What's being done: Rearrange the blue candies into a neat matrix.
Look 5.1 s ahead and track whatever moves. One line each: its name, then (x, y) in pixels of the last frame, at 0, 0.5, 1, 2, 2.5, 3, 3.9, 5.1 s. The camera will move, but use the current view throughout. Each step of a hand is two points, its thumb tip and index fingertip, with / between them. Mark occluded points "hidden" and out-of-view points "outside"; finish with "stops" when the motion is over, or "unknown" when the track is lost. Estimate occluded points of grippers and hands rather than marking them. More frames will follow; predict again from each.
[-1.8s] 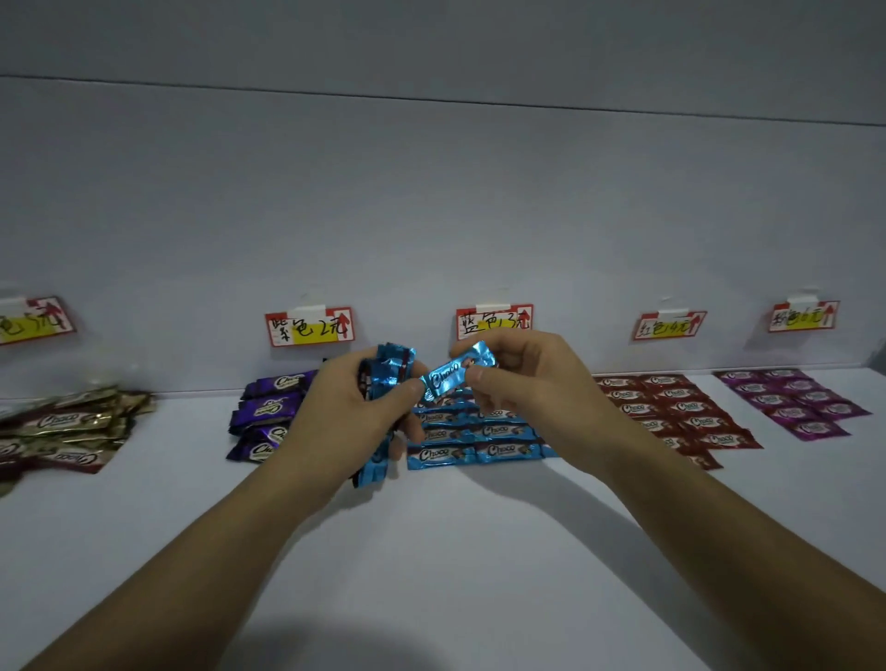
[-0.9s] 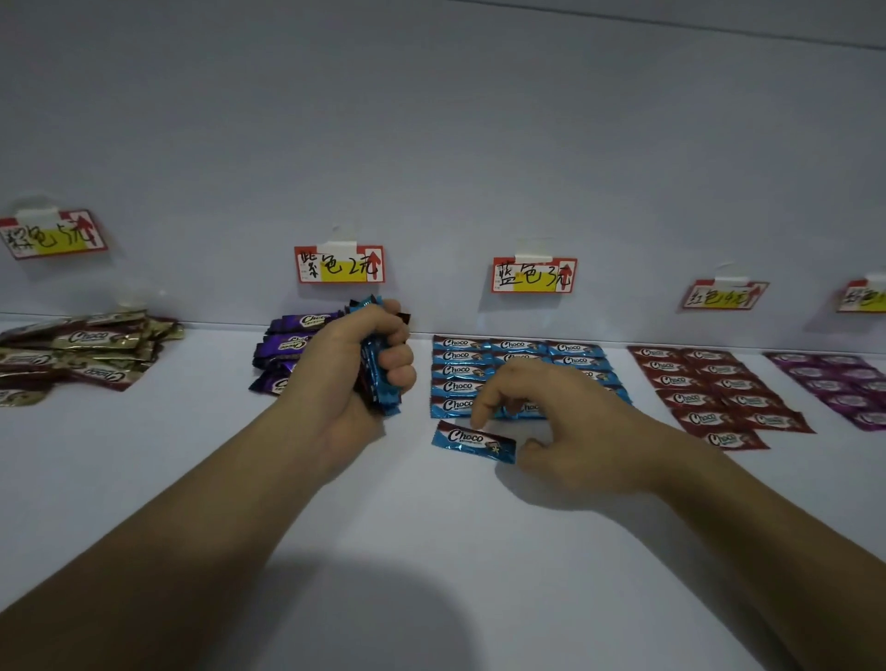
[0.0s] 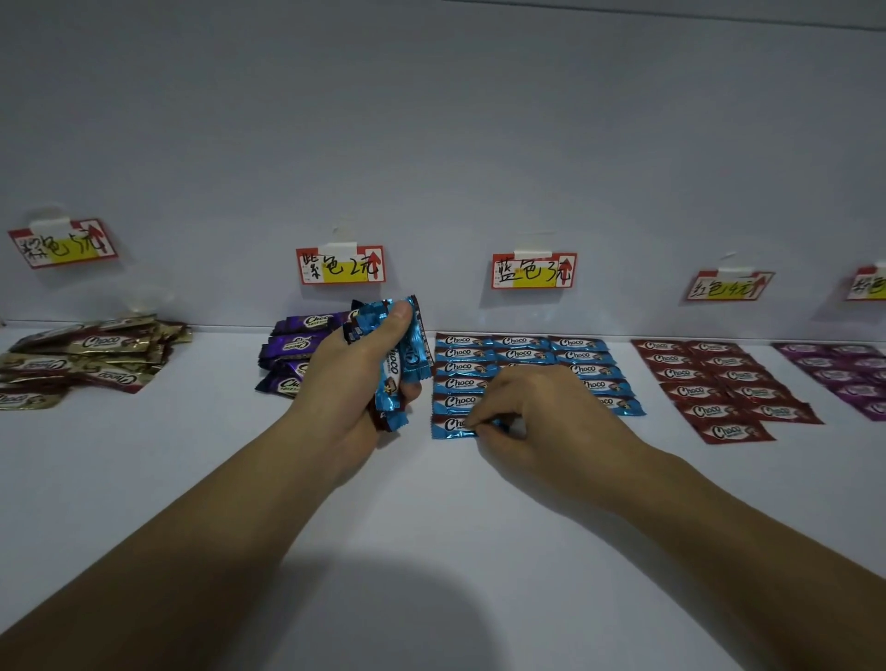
bunch of blue candies: (390, 360) (405, 374) (448, 400) (446, 416) (476, 386) (490, 430) (478, 428) (545, 424)
blue Choco candy: hidden (453, 357) (548, 363) (535, 425) (554, 425) stops
blue Choco candy: hidden hidden hidden hidden hidden (529, 379) (542, 383) (621, 426)
left hand: (408, 298)/(403, 321) (448, 329)/(436, 332) (475, 416)/(475, 391) (472, 424)/(474, 399) (505, 418)/(524, 338) (543, 395)/(535, 331) (522, 387)/(526, 376) (552, 425)/(572, 407)
right hand: (475, 421)/(454, 415) (468, 386)/(488, 350) (541, 380)/(525, 334) (550, 426)/(531, 426) (548, 386)/(540, 371) (560, 367)/(558, 379) (577, 391)/(558, 360) (626, 435)/(615, 418)

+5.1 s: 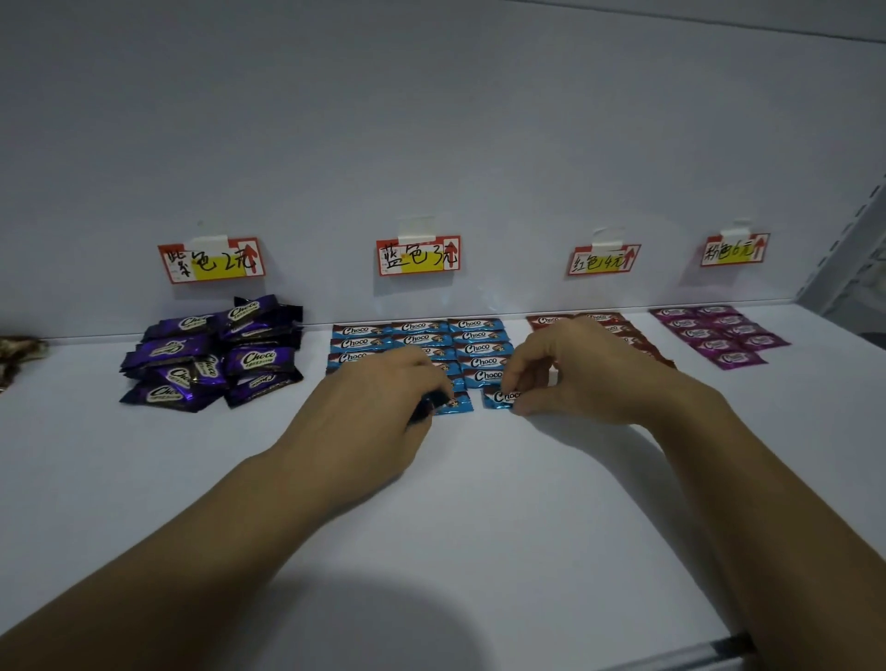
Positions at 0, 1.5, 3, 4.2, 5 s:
bunch of blue candies: (429, 404) (437, 422) (359, 364) (284, 329) (294, 324)
blue Choco candy: (509, 398) (492, 399) stops
blue Choco candy: hidden hidden (402, 349) (364, 441) (373, 435)
left hand: (436, 405)/(455, 385) (448, 416)/(465, 387) (391, 382)/(401, 270) (298, 303)/(332, 301) (335, 316)/(338, 323)
right hand: (510, 406)/(500, 392) (507, 375)/(501, 364) (399, 357)/(378, 322) (357, 444)/(342, 435) (378, 358)/(376, 361)

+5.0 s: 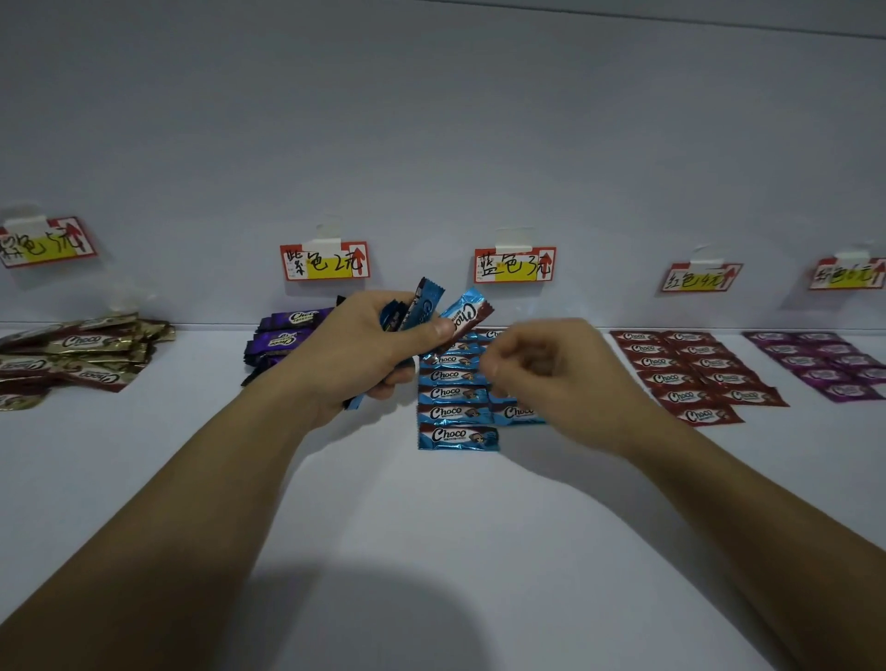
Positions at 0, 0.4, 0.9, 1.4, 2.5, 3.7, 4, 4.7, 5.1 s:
bunch of blue candies: (410, 325) (440, 333) (448, 405) (449, 411) (511, 416) (523, 437) (521, 439) (484, 390) (423, 331)
blue Choco candy: (461, 320) (505, 334) (533, 432) stops
blue Choco candy: hidden hidden hidden hidden (570, 411) (634, 451) (629, 443) (640, 453) (640, 453)
left hand: (451, 320)/(447, 327) (484, 344)/(478, 352) (478, 435)/(477, 420) (477, 445)/(477, 432) (557, 452)/(544, 445) (543, 439)/(557, 420) (534, 439)/(558, 421) (514, 382)/(529, 307) (434, 300)/(458, 278)
right hand: (485, 363)/(482, 366) (509, 343)/(507, 322) (543, 430)/(533, 410) (546, 441)/(533, 436) (550, 401)/(550, 386) (616, 449)/(604, 433) (615, 438)/(601, 424) (600, 353)/(596, 352) (427, 370)/(436, 306)

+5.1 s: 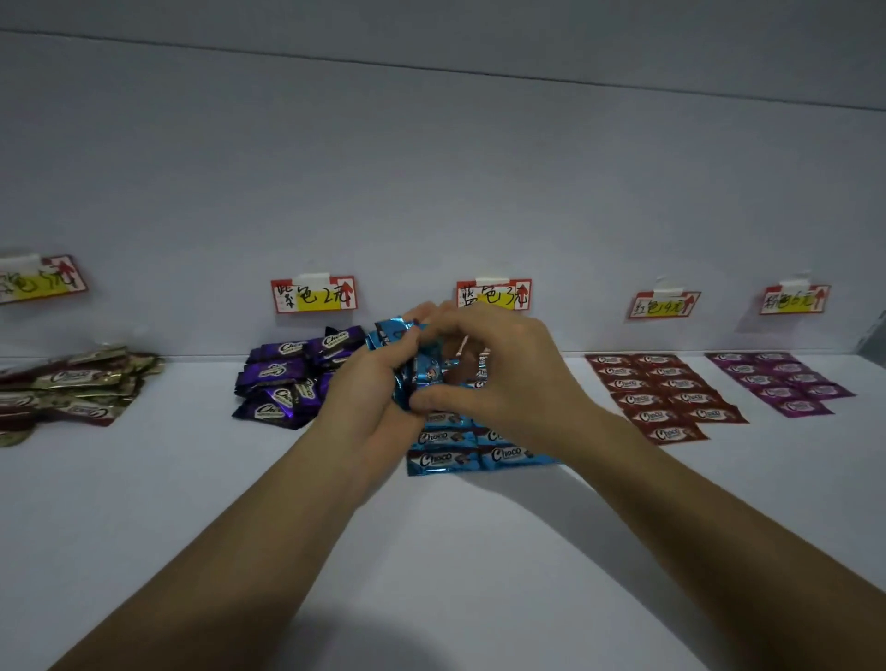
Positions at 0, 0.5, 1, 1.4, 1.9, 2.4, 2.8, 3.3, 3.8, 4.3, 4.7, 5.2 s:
bunch of blue candies: (407, 360) (416, 373) (377, 336) (386, 339) (390, 351) (430, 365) (440, 377) (433, 430) (430, 451) (430, 451) (486, 412) (498, 405)
blue Choco candy: (429, 365) (448, 353) (452, 473) (448, 495) (442, 489) stops
blue Choco candy: hidden hidden hidden hidden hidden (471, 351) (508, 404) (520, 474) stops
left hand: (417, 331)/(440, 310) (429, 343)/(451, 330) (383, 304)/(414, 304) (389, 305)/(428, 313) (402, 332)/(441, 324) (459, 353)/(471, 374) (453, 375)/(478, 380) (470, 469)/(468, 458) (456, 497)/(463, 479) (458, 497)/(462, 476) (486, 437)/(533, 371) (507, 403)/(529, 404)
right hand: (412, 397)/(419, 337) (447, 373)/(462, 330) (456, 481)/(446, 463) (450, 501)/(449, 491) (445, 491)/(440, 478) (515, 379)/(522, 344) (530, 379)/(529, 373) (538, 456)/(539, 459) (530, 483)/(510, 470) (528, 481)/(509, 471) (548, 425)/(544, 392) (541, 436)/(552, 400)

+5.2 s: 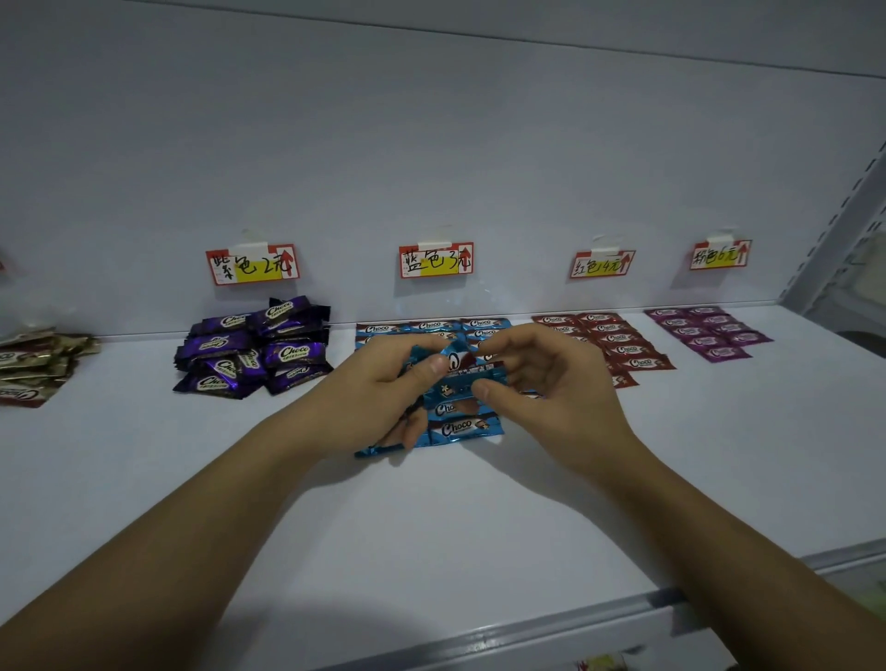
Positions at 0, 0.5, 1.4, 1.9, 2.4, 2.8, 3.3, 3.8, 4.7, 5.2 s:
bunch of blue candies: (436, 360) (446, 385) (466, 422) (452, 387) (410, 338) (393, 351) (338, 308) (352, 298) (370, 362) (382, 420)
blue Choco candy: (468, 380) (516, 402) (530, 425) stops
blue Choco candy: hidden hidden hidden hidden (414, 332) (430, 325) (404, 463) (389, 466) stops
blue Choco candy: hidden hidden hidden hidden hidden hidden hidden (368, 282) (435, 370) (470, 453)
left hand: (443, 357)/(466, 358) (465, 387)/(467, 393) (471, 419)/(484, 413) (478, 395)/(490, 369) (448, 341)/(443, 364) (436, 364)/(437, 330) (332, 319)/(372, 302) (354, 289)/(369, 323) (412, 384)/(410, 384) (413, 465)/(415, 452)
right hand: (477, 386)/(484, 351) (535, 398)/(530, 379) (535, 425)/(534, 419) (530, 404)/(530, 389) (430, 347)/(423, 307) (449, 321)/(439, 338) (393, 445)/(388, 442) (397, 476)/(387, 463) (443, 357)/(433, 334) (482, 450)/(473, 442)

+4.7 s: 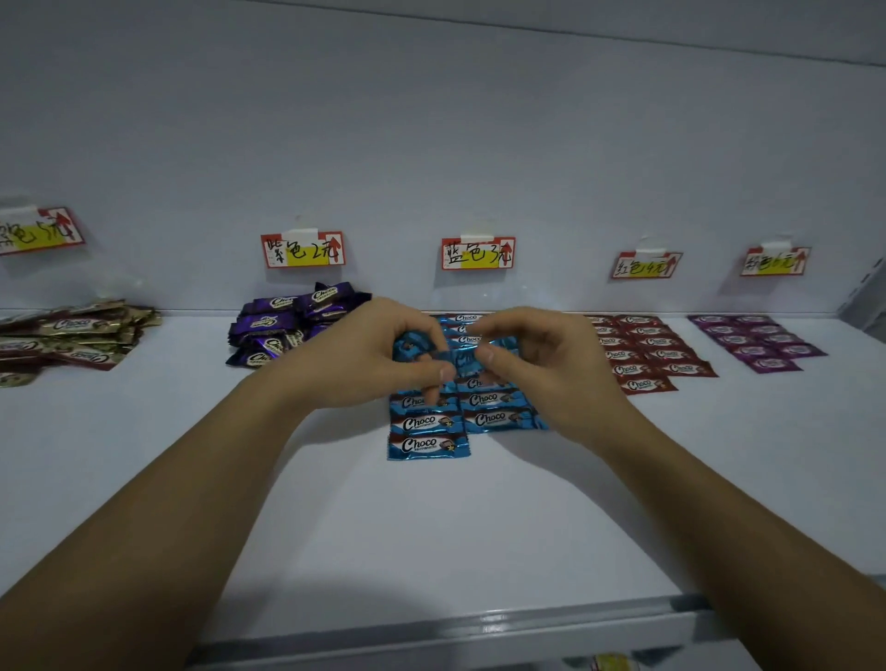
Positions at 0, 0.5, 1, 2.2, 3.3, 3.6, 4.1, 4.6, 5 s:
bunch of blue candies: (411, 347) (420, 405) (420, 404) hidden hidden hidden hidden hidden hidden
blue Choco candy: (473, 360) (502, 444) (505, 442) (524, 444) stops
blue Choco candy: hidden hidden hidden (513, 381) (592, 454) (587, 451) (584, 441) (581, 438) (590, 442)
left hand: (451, 372)/(449, 372) (447, 450)/(449, 438) (448, 453)/(447, 442) (494, 383)/(525, 348) (520, 449)/(528, 438) (518, 455)/(531, 441) (518, 454)/(526, 444) (519, 452)/(529, 438) (520, 421)/(520, 398)
right hand: (483, 347)/(474, 324) (516, 441)/(508, 433) (506, 448)/(498, 441) (548, 382)/(549, 371) (611, 456)/(603, 442) (606, 459)/(584, 441) (601, 459)/(579, 436) (605, 447)/(585, 424) (623, 423)/(614, 399)

